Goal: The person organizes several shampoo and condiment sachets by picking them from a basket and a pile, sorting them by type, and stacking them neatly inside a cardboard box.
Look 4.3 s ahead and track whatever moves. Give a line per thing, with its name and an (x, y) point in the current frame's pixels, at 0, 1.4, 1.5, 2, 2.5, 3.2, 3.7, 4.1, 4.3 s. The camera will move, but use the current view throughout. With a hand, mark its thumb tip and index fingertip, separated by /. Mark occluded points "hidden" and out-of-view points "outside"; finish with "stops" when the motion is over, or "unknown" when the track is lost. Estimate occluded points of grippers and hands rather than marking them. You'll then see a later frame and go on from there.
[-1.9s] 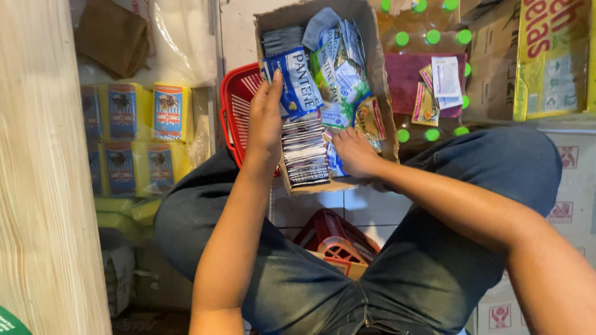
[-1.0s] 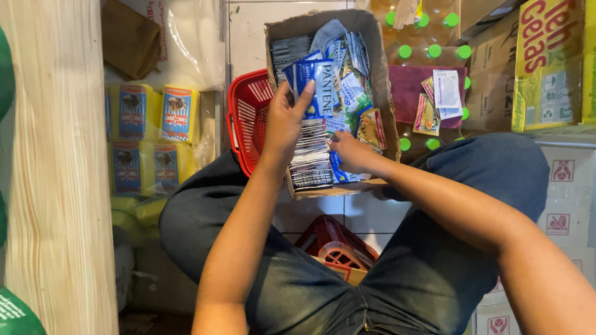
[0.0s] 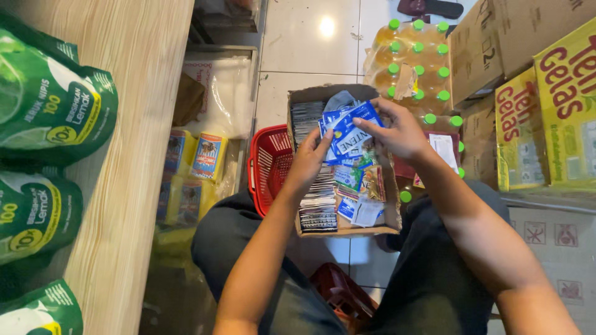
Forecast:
stack of blue Pantene sachets: (335, 133) (297, 115) (296, 115) (298, 120) (300, 131) (293, 132) (295, 132) stops
blue Pantene sachet: hidden (345, 128) (345, 128) (357, 93) (304, 130) hidden hidden hidden hidden
blue Pantene sachet: hidden hidden hidden hidden hidden (342, 122) (357, 118) (356, 97) (326, 114)
left hand: (331, 132)/(340, 129) (285, 113)/(295, 105) (280, 113)/(296, 105) (286, 118)/(304, 103) (291, 129)/(312, 118) (284, 124)/(308, 112) (284, 124)/(309, 113) (279, 126)/(312, 112) (286, 129)/(309, 114)
right hand: (359, 126)/(359, 118) (348, 135)/(359, 130) (344, 138)/(357, 132) (365, 105)/(370, 102) (310, 154)/(311, 135) (340, 121)/(340, 114) (363, 108)/(360, 101) (358, 106)/(363, 84) (332, 123)/(328, 111)

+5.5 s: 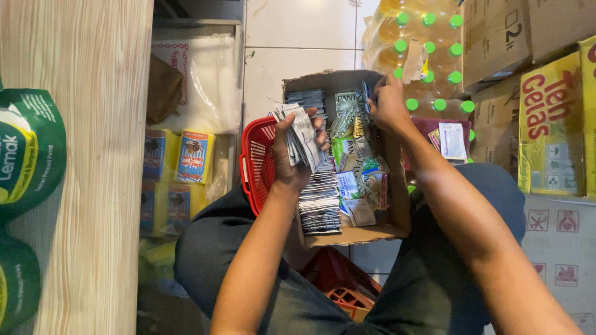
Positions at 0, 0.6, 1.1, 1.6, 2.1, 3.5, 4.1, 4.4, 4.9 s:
stack of blue Pantene sachets: (300, 137) (308, 139) (302, 136) (304, 137) (323, 156) (336, 178) (311, 156) (314, 157) (283, 151)
blue Pantene sachet: (367, 99) (318, 137) hidden hidden hidden hidden hidden hidden hidden
blue Pantene sachet: hidden hidden (383, 102) (366, 95) (339, 153) hidden hidden hidden hidden
left hand: (286, 117)/(316, 110) (299, 124)/(319, 115) (298, 121)/(314, 112) (297, 121)/(312, 110) (321, 140)/(345, 130) (342, 167)/(351, 155) (305, 142)/(322, 137) (314, 144)/(326, 132) (286, 142)/(289, 118)
right hand: (372, 104)/(375, 103) (327, 152)/(325, 130) (378, 105)/(384, 97) (383, 100)/(384, 94) (351, 172)/(349, 160) (336, 220)/(348, 132) (336, 167)/(326, 132) (332, 174)/(321, 146) (371, 97)/(371, 83)

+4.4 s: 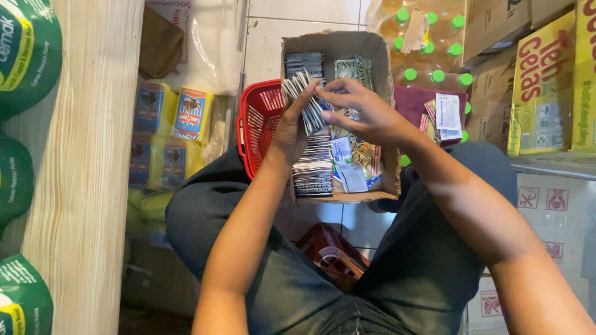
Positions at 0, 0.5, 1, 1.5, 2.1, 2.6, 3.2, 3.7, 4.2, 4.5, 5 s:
stack of blue Pantene sachets: (307, 103) (278, 93) (280, 90) (277, 87) (313, 101) (338, 92) (361, 66) (352, 48) (331, 69) (331, 64) (336, 69)
left hand: (308, 90)/(321, 82) (280, 81)/(285, 64) (283, 78)/(286, 66) (278, 72)/(282, 60) (318, 96)/(312, 83) (306, 92)/(326, 88) (302, 153)/(311, 128) (313, 125)/(314, 98) (310, 135)/(313, 108) (315, 136)/(312, 106) (317, 136)/(315, 104)
right hand: (324, 116)/(314, 91) (365, 58)/(365, 46) (330, 95)/(335, 71) (340, 103)/(341, 94) (316, 130)/(314, 82) (335, 95)/(338, 81) (358, 70)/(357, 49) (366, 60)/(355, 35) (340, 76)/(337, 58) (339, 82)/(349, 50) (343, 82)/(355, 72)

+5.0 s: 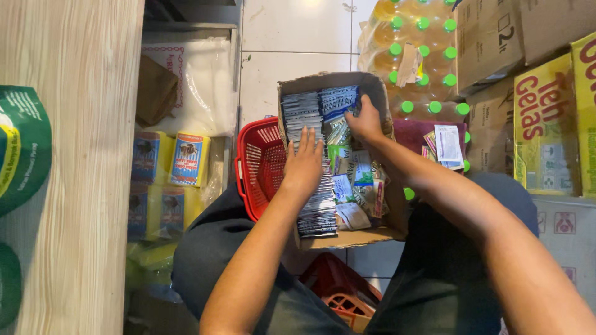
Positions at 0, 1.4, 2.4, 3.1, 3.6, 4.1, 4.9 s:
stack of blue Pantene sachets: (339, 101) (347, 135) stops
stack of green and gold sachets: hidden (347, 140) (347, 140) (348, 137) (366, 170) (347, 175) (313, 187)
left hand: (323, 171)/(320, 139) (317, 171)/(314, 148) (321, 169)/(318, 146) (320, 167)/(317, 144) (308, 144)/(306, 132) (340, 160)/(319, 144) (305, 153)/(315, 133)
right hand: (346, 113)/(358, 102) (344, 161)/(345, 147) (361, 169)/(331, 133) (359, 151)/(351, 149) (375, 172)/(383, 158) (353, 169)/(354, 162) (358, 198)/(355, 165)

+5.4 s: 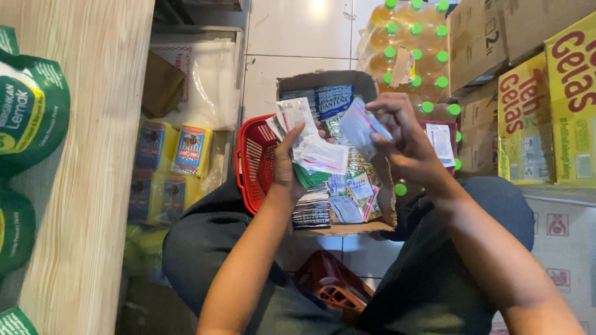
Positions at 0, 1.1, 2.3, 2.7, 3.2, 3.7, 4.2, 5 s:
stack of green and gold sachets: (306, 145) (305, 140) (319, 142) (338, 158) (340, 167) (335, 164) (311, 137) (288, 118)
gold Pantene sachet: (363, 128) (350, 146) (348, 88) (348, 88) (348, 88) (348, 88) (345, 89) (339, 112)
left hand: (300, 124)/(317, 125) (305, 123)/(327, 123) (325, 139)/(333, 120) (345, 156)/(360, 155) (328, 137)/(350, 141) (331, 139)/(349, 134) (294, 132)/(321, 107) (268, 106)/(285, 85)
right hand: (368, 140)/(370, 106) (348, 136)/(354, 124) (329, 203)/(318, 136) (348, 127)/(337, 98) (362, 210)/(335, 113) (339, 207)/(333, 112) (356, 96)/(357, 86) (345, 120)/(347, 104)

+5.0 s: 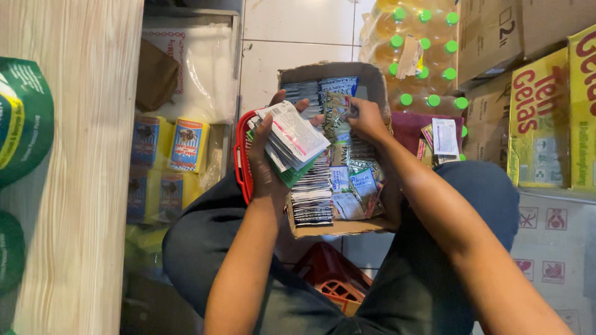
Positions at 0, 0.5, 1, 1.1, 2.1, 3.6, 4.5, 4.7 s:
stack of green and gold sachets: (290, 140) (317, 159) (324, 170) (324, 170) (327, 163) (288, 145) (291, 146) (297, 148)
gold Pantene sachet: (337, 110) (363, 96) (345, 161) (344, 158) hidden hidden hidden hidden
left hand: (266, 118)/(282, 91) (306, 137)/(314, 119) (323, 152)/(330, 123) (322, 153)/(325, 120) (326, 155)/(332, 117) (274, 124)/(275, 97) (278, 123)/(279, 98) (285, 126)/(286, 99)
right hand: (344, 117)/(346, 101) (385, 108)/(386, 99) (349, 189)/(345, 159) (356, 181)/(348, 156) (367, 176)/(362, 95) (337, 125)/(356, 114) (333, 124)/(332, 112) (334, 120)/(335, 110)

